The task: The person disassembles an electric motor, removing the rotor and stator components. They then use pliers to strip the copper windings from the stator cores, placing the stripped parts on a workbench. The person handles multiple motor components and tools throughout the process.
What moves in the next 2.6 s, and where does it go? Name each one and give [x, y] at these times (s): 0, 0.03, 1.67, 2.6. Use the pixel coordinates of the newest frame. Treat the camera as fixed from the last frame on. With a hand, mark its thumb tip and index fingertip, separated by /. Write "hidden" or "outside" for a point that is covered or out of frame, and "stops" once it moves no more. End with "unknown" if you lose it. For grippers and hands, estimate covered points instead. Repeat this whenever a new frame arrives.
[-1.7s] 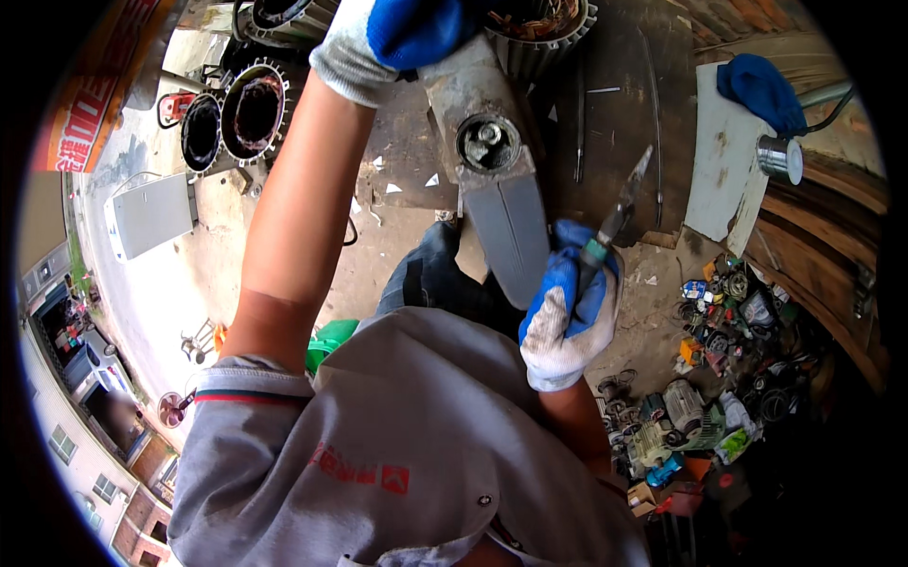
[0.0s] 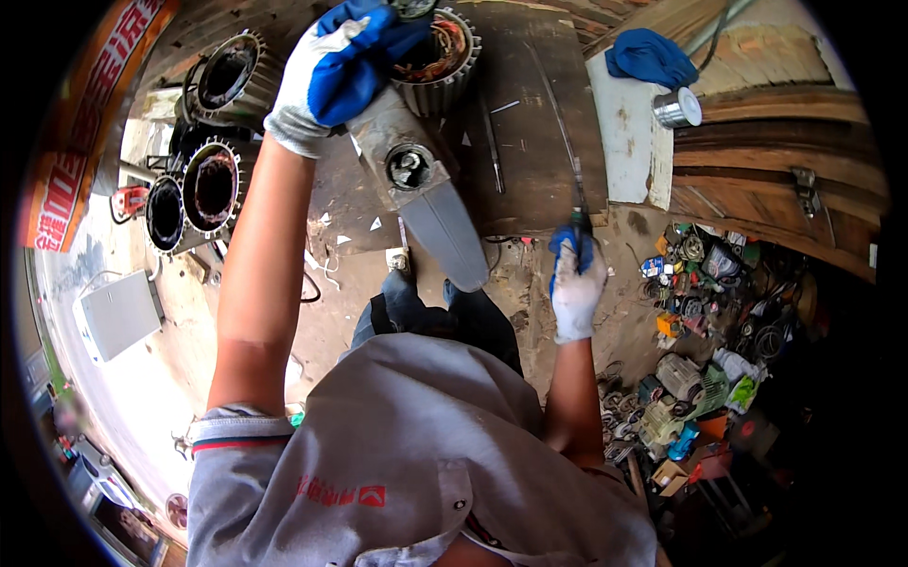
green-handled needle-nose pliers: [580, 215] [576, 215] [544, 182] [544, 182]
round greasy metal cap: [413, 7] [417, 5] [433, 19] [386, 96]
left hand: [354, 19]/[378, 8] [355, 17]/[379, 8] [380, 46]/[397, 26] [340, 120]/[355, 94]
right hand: [563, 239]/[565, 228] [557, 237]/[562, 225] [442, 279]/[484, 208] [447, 269]/[483, 210]

